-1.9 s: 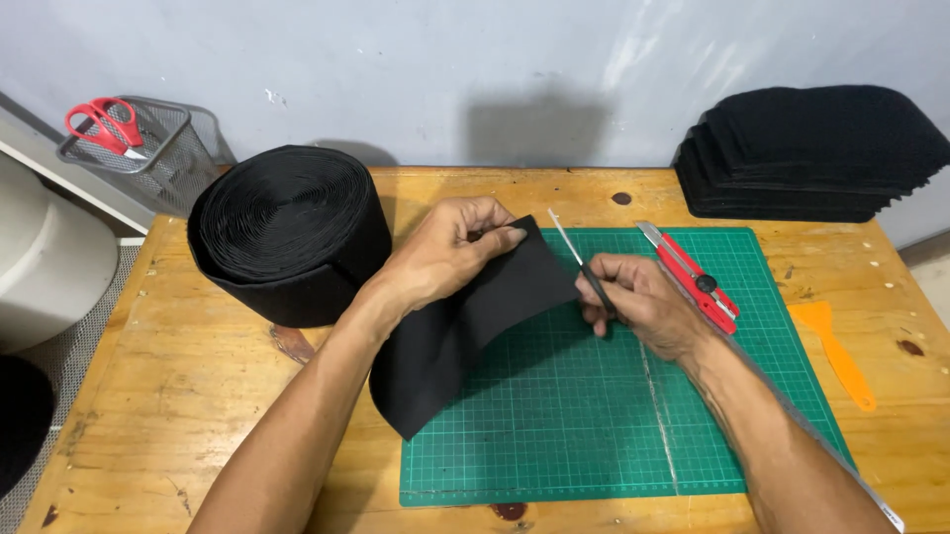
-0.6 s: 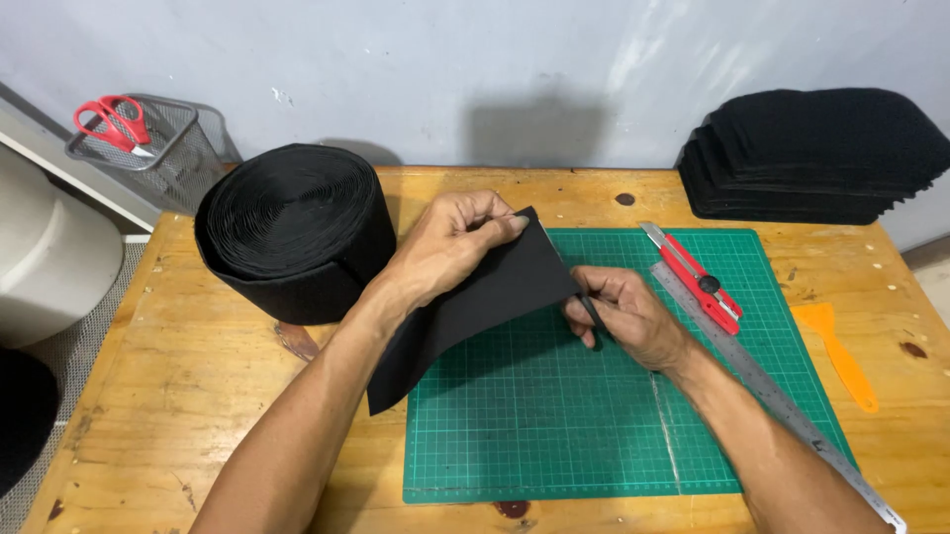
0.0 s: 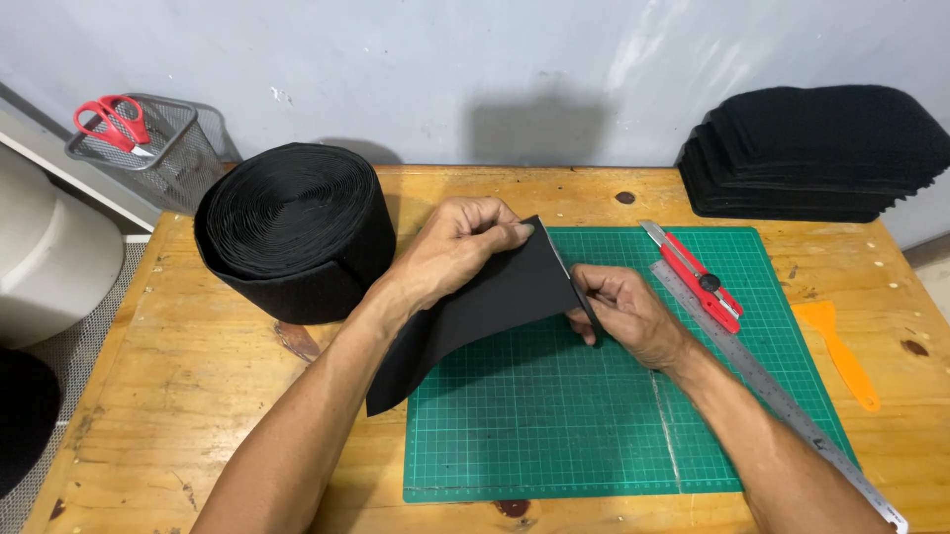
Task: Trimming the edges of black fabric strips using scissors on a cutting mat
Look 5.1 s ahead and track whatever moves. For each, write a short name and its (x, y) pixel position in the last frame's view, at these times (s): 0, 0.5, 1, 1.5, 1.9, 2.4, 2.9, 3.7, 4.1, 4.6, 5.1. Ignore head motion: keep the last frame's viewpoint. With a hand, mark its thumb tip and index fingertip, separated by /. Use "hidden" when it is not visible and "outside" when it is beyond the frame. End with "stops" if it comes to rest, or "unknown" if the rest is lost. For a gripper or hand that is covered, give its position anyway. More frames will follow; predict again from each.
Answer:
black fabric strip: (468, 309) (469, 308) (468, 309) (471, 314) (471, 316) (469, 313) (480, 328) (518, 358) (531, 352) (534, 345) (510, 376)
black-handled scissors: (570, 282) (570, 280) (569, 276) (567, 279) (568, 280) (567, 280) (620, 226) (600, 232) (618, 216) (721, 183) (602, 233)
left hand: (520, 238)/(526, 246) (521, 236)/(528, 245) (521, 236)/(528, 246) (526, 236)/(536, 243) (525, 236)/(534, 243) (523, 235)/(532, 240) (528, 240)/(539, 235) (528, 231)/(524, 235) (541, 265)/(522, 242) (540, 252)/(523, 250) (577, 306)/(557, 264)
right hand: (561, 305)/(571, 315) (562, 302)/(574, 316) (561, 298)/(573, 317) (564, 298)/(573, 319) (564, 298)/(573, 321) (562, 298)/(572, 320) (606, 241)/(595, 265) (580, 267)/(614, 232) (599, 250)/(626, 231) (680, 216)/(715, 199) (579, 265)/(608, 240)

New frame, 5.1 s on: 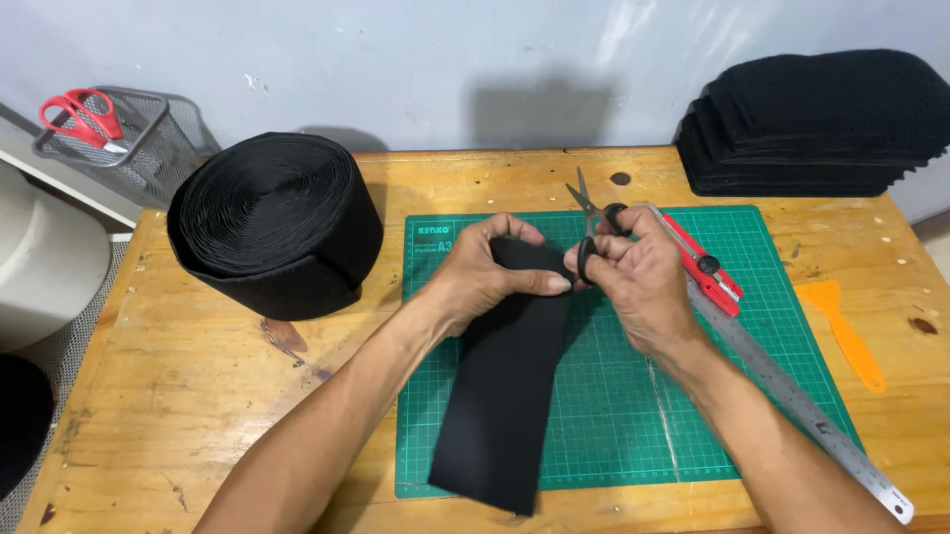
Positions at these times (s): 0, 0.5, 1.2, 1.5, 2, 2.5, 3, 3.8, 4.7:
black fabric strip: (502, 368) (485, 350) (460, 339) (459, 341) (459, 340) (463, 340) (463, 341) (483, 355) (482, 359)
black-handled scissors: (594, 217) (611, 220) (555, 264) stops
left hand: (569, 294)/(548, 250) (537, 239)/(522, 205) (512, 215)/(503, 187) (512, 220)/(504, 192) (513, 220)/(504, 190) (516, 216)/(508, 189) (517, 218)/(509, 192) (535, 224)/(523, 199) (539, 232)/(528, 206)
right hand: (570, 251)/(600, 224) (591, 235)/(596, 233) (549, 290)/(564, 315) (546, 294)/(564, 317) (544, 290)/(567, 316) (544, 292)/(565, 318) (544, 296)/(565, 321) (542, 289)/(548, 315) (537, 290)/(549, 317)

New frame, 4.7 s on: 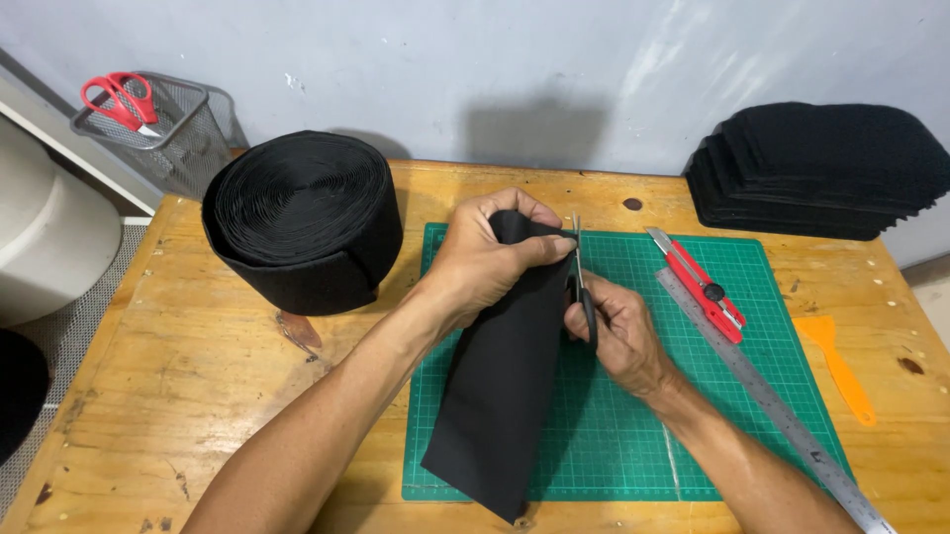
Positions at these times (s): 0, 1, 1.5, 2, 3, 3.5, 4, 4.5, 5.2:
black fabric strip: (500, 365) (480, 360) (464, 359) (444, 355) (434, 349) (441, 347) (449, 348) (463, 359) (487, 374)
black-handled scissors: (579, 277) (571, 280) (568, 282) (564, 285) (576, 282) (570, 284) (569, 283) (623, 241) (648, 226)
left hand: (565, 246)/(555, 221) (552, 244)/(547, 219) (543, 252)/(533, 213) (535, 253)/(524, 213) (529, 257)/(524, 216) (534, 254)/(527, 217) (536, 251)/(529, 215) (553, 271)/(540, 233) (567, 285)/(560, 254)
right hand: (558, 302)/(565, 329) (556, 303)/(560, 339) (556, 311)/(558, 343) (551, 315)/(559, 344) (584, 306)/(565, 334) (568, 313)/(560, 336) (561, 309)/(554, 334) (592, 277)/(610, 240) (611, 250)/(645, 237)

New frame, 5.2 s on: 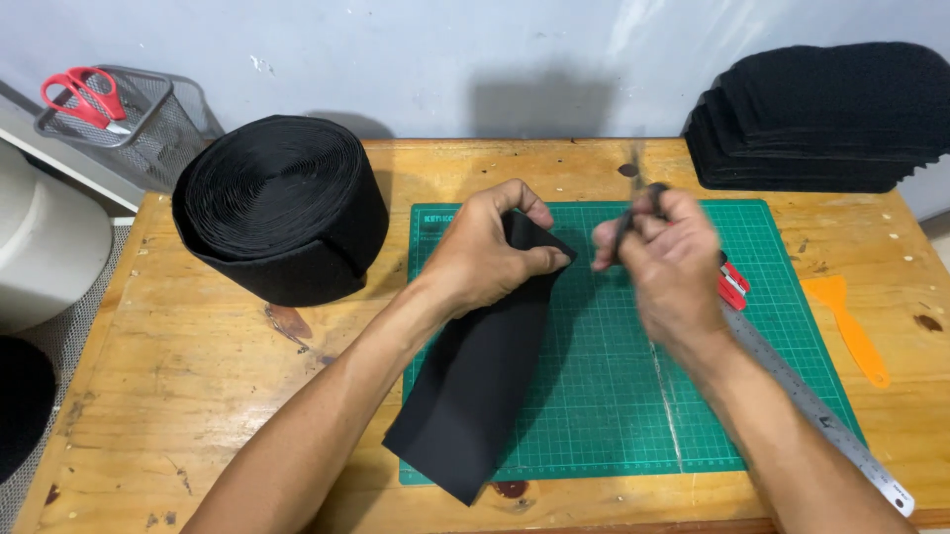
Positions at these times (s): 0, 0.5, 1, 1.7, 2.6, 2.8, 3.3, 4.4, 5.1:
black fabric strip: (477, 357) (472, 340) (475, 340) (469, 341) (463, 342) (458, 341) (441, 339) (417, 340) (433, 343)
black-handled scissors: (638, 193) (580, 238) (561, 251) (556, 253) (556, 255) (554, 256) (550, 264) (550, 274) (589, 244)
left hand: (554, 261)/(546, 229) (536, 220)/(516, 191) (534, 213)/(513, 185) (531, 217)/(514, 188) (530, 221)/(514, 192) (524, 218)/(510, 190) (522, 226)/(510, 192) (513, 244)/(507, 204) (533, 262)/(533, 229)
right hand: (600, 222)/(636, 206) (572, 255)/(564, 288) (546, 281)/(547, 308) (545, 279)/(549, 309) (542, 282)/(548, 314) (543, 283)/(549, 318) (539, 293)/(550, 323) (542, 300)/(572, 329) (637, 253)/(604, 317)

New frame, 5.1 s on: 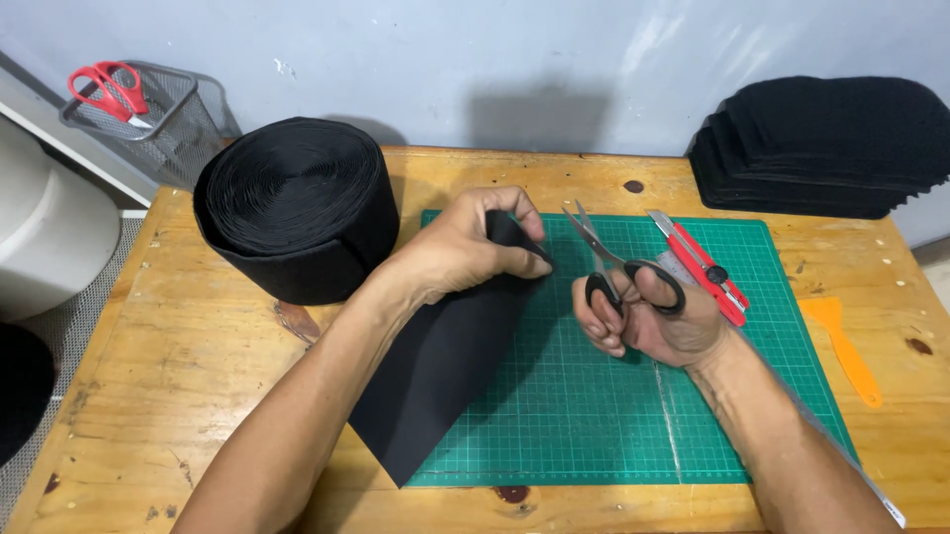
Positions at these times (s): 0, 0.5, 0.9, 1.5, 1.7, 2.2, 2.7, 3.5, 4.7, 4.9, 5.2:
black fabric strip: (442, 344) (460, 331) (472, 343) (479, 366) (494, 367) (503, 330) (478, 309) (491, 323) stops
black-handled scissors: (600, 254) (587, 278) (607, 223) (591, 230) (597, 226) (620, 218) (585, 244) (575, 256) stops
left hand: (544, 270)/(544, 237) (568, 250)/(547, 210) (568, 250)/(551, 224) (557, 292)/(547, 265) (551, 266)/(546, 240) (562, 246)/(552, 207) (551, 212)/(540, 169) (554, 225)/(543, 185) (555, 221)/(542, 194) stops
right hand: (647, 264)/(611, 325) (622, 280)/(593, 344) (583, 275)/(598, 239) (570, 278)/(601, 240) (574, 272)/(606, 238) (593, 257)/(608, 240) (595, 269)/(576, 305) (577, 283)/(561, 313) (564, 280)/(560, 310) stops

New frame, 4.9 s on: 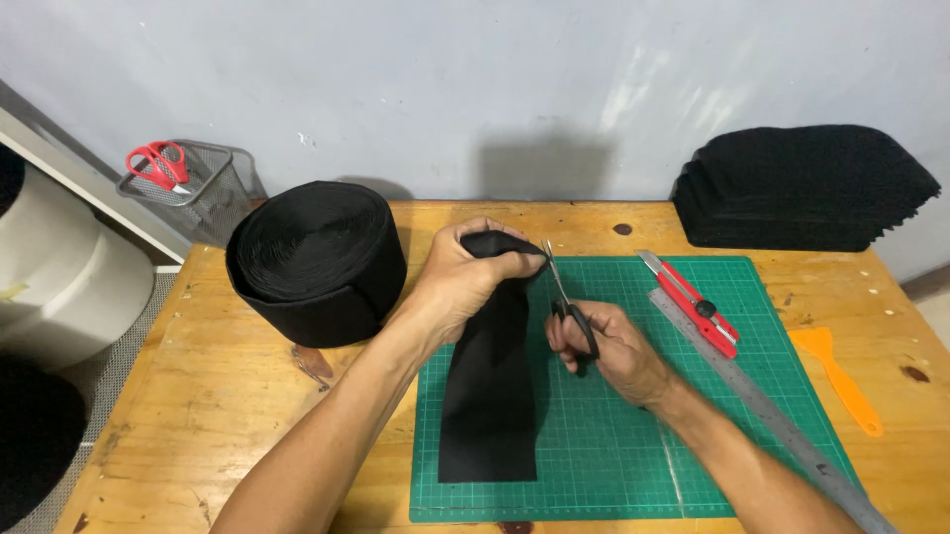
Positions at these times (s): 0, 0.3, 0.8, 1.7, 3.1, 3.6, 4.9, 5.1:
black fabric strip: (490, 359) (490, 360) (489, 359) (471, 358) (497, 358) (496, 359) (533, 367) (539, 364)
black-handled scissors: (563, 295) (562, 296) (560, 297) (559, 305) (563, 299) (562, 299) (603, 265) (578, 285)
right hand: (559, 316)/(555, 345) (556, 317)/(559, 342) (555, 318)/(559, 344) (552, 323)/(572, 352) (555, 317)/(562, 343) (554, 316)/(563, 343) (585, 275)/(582, 284) (560, 299)/(566, 312)

